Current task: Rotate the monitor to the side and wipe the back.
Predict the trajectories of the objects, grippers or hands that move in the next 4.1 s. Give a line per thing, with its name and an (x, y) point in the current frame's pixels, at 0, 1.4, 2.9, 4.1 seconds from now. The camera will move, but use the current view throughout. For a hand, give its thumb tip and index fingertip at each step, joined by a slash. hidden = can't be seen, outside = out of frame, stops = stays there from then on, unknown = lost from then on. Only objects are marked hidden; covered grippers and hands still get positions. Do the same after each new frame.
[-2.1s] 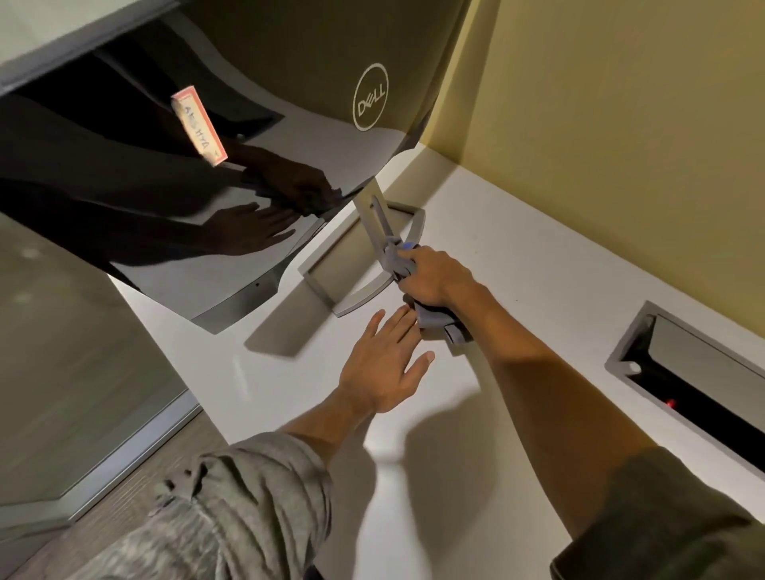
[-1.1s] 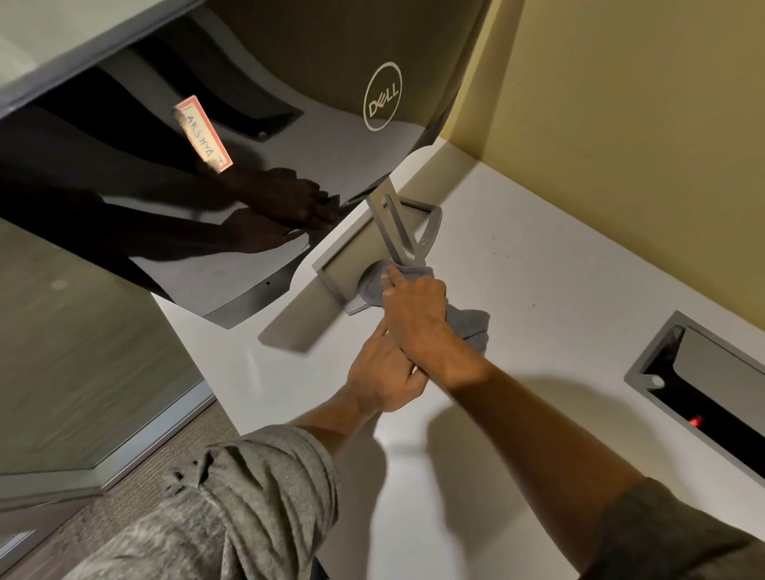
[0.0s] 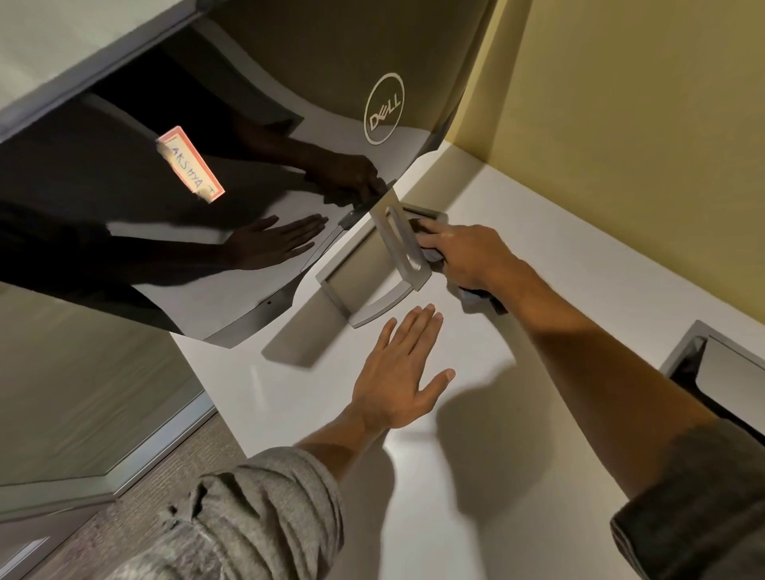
grey and blue cleaning cloth: (460, 265) (471, 246) (450, 323) (467, 290)
right hand: (444, 258)/(411, 238) (453, 243)/(441, 213) (421, 285)/(414, 265) (455, 259)/(430, 236)

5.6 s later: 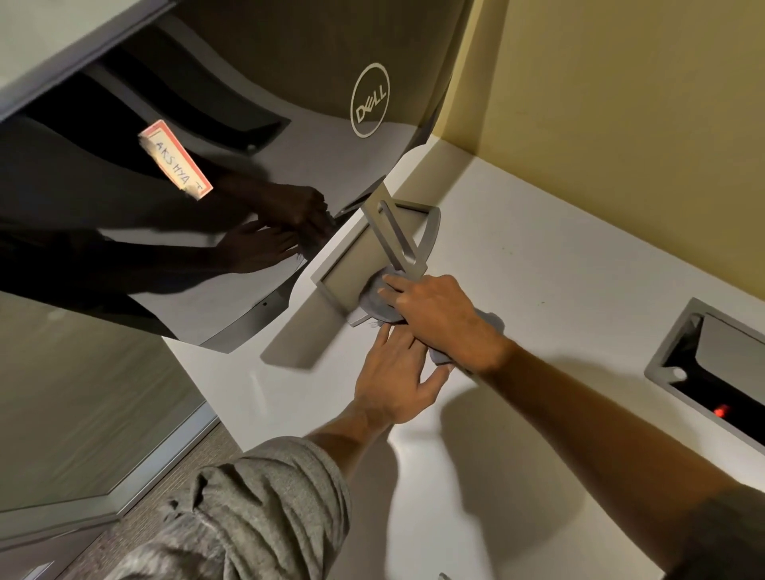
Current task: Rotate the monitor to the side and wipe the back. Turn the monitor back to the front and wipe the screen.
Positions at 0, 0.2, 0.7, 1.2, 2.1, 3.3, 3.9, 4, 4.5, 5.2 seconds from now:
black Dell monitor: (241, 161) (241, 161) (241, 161) (241, 161) (241, 161) (241, 161) (215, 115) (228, 116) (276, 132) (414, 169)
grey and blue cleaning cloth: (424, 317) (439, 322) (500, 368) (531, 415) (732, 560) outside stops
left hand: (445, 360)/(437, 342) (447, 356)/(443, 328) (452, 360)/(433, 315) (494, 346)/(525, 398) (577, 472)/(564, 410) unknown
right hand: (413, 335)/(387, 291) (423, 339)/(400, 291) (494, 315)/(508, 302) (578, 361)/(546, 352) outside (241, 510)/(373, 411) unknown

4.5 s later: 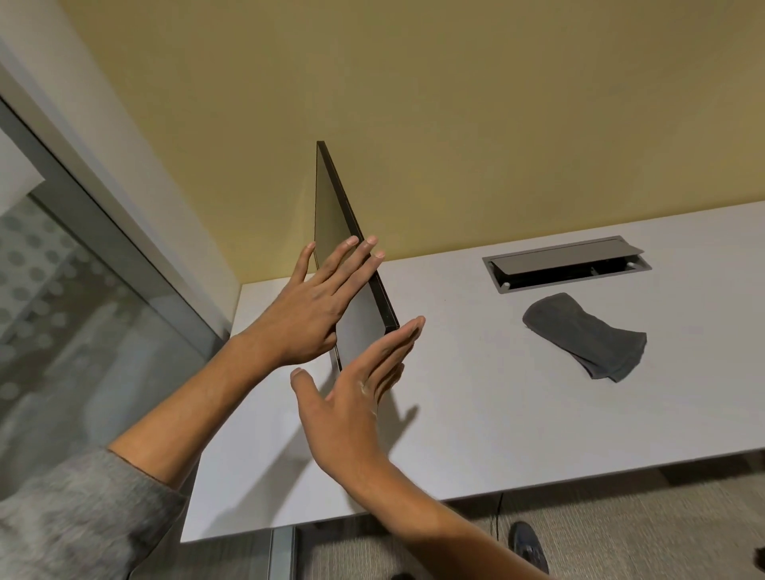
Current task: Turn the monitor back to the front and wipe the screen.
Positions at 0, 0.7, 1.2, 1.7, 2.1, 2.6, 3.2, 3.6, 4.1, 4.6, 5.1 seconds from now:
black Dell monitor: (353, 285) (399, 266) (407, 248) (410, 236) (410, 236) (408, 235) (392, 239) (390, 235) (391, 237) (392, 221) (394, 224)
left hand: (318, 314)/(376, 250) (429, 269)/(453, 200) (428, 236)/(440, 167) (433, 221)/(440, 153) (431, 219)/(438, 153) (422, 243)/(416, 194) (374, 346)/(368, 332) (375, 340)/(372, 350) (375, 342)/(374, 343) (377, 326)/(377, 329) (422, 339)/(418, 339)
right hand: (291, 368)/(415, 323) (434, 274)/(536, 235) (477, 237)/(549, 180) (490, 204)/(543, 151) (496, 196)/(536, 142) (497, 213)/(534, 164) (429, 334)/(429, 321) (427, 340)/(430, 339) (431, 337)/(432, 334) (431, 321)/(431, 319) (515, 315)/(521, 303)

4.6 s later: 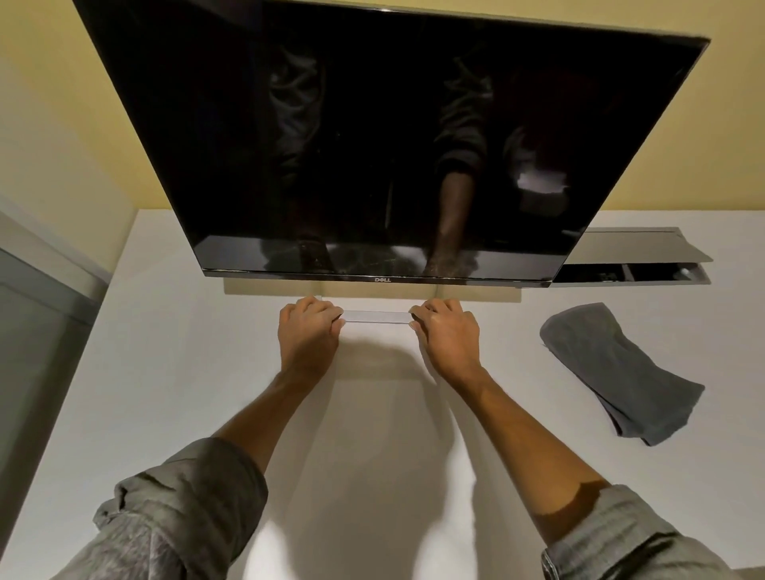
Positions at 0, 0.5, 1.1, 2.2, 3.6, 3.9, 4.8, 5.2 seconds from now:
grey and blue cleaning cloth: (622, 373) (622, 373) (643, 370) (548, 321) (264, 272) (193, 55) (364, 19) (450, 246)
left hand: (337, 316)/(336, 316) (402, 352)/(394, 348) (518, 385)/(490, 370) (532, 325)/(525, 280) (215, 319)/(202, 275) (228, 309)/(195, 263) (332, 346)/(305, 314) (392, 353)/(372, 322)
right hand: (416, 319)/(416, 313) (540, 336)/(550, 317) (598, 350)/(590, 329) (535, 267)/(489, 265) (268, 290)/(230, 274) (232, 84)/(195, 74) (357, 108)/(308, 27) (450, 271)/(410, 246)

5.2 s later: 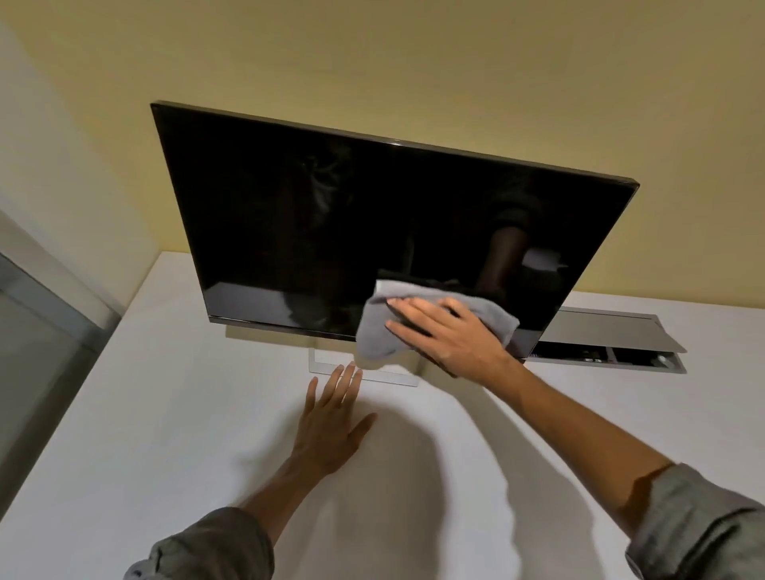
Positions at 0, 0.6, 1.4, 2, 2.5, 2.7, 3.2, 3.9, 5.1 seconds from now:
grey and blue cleaning cloth: (430, 321) (493, 233) (568, 249) (422, 360) (311, 353) (261, 348) (236, 342) (276, 363) (502, 399)
left hand: (371, 412)/(357, 379) (374, 410)/(357, 374) (373, 408)/(357, 371) (362, 413)/(345, 375) (330, 409)/(321, 395) (323, 416)/(314, 389) (322, 405)/(310, 362) (323, 412)/(311, 388) (343, 414)/(330, 377)
right hand: (432, 340)/(396, 315) (479, 265)/(473, 215) (554, 274)/(552, 233) (419, 383)/(397, 339) (299, 367)/(275, 337) (247, 352)/(225, 332) (254, 361)/(230, 316) (268, 360)/(265, 306) (497, 399)/(518, 354)

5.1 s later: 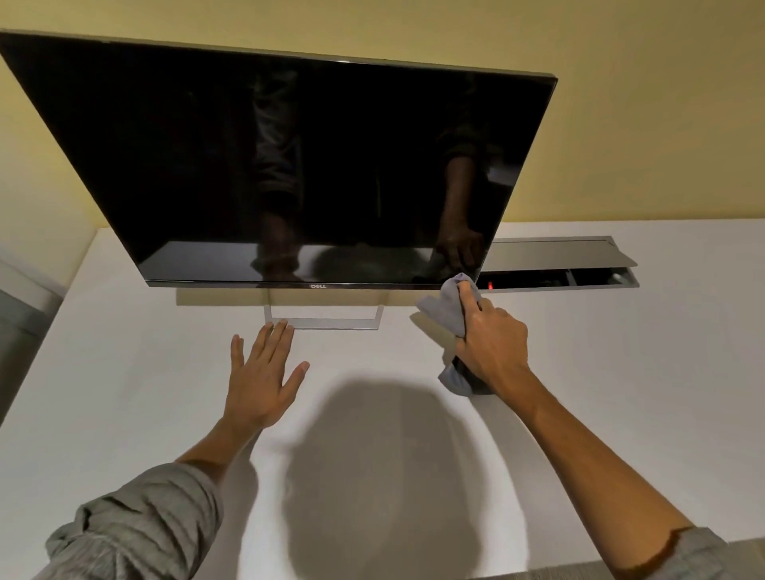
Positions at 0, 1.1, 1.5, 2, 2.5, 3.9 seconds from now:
grey and blue cleaning cloth: (454, 325) (368, 324) (285, 320) (189, 312) (159, 315) (383, 322)
left hand: (302, 362)/(287, 330) (294, 361)/(280, 329) (294, 358)/(277, 326) (274, 344)/(266, 336) (284, 362)/(270, 354) (350, 339)/(349, 322)
right hand: (449, 326)/(466, 280) (362, 325)/(364, 281) (279, 317)/(282, 298) (188, 317)/(180, 277) (153, 327)/(145, 282) (379, 327)/(383, 277)

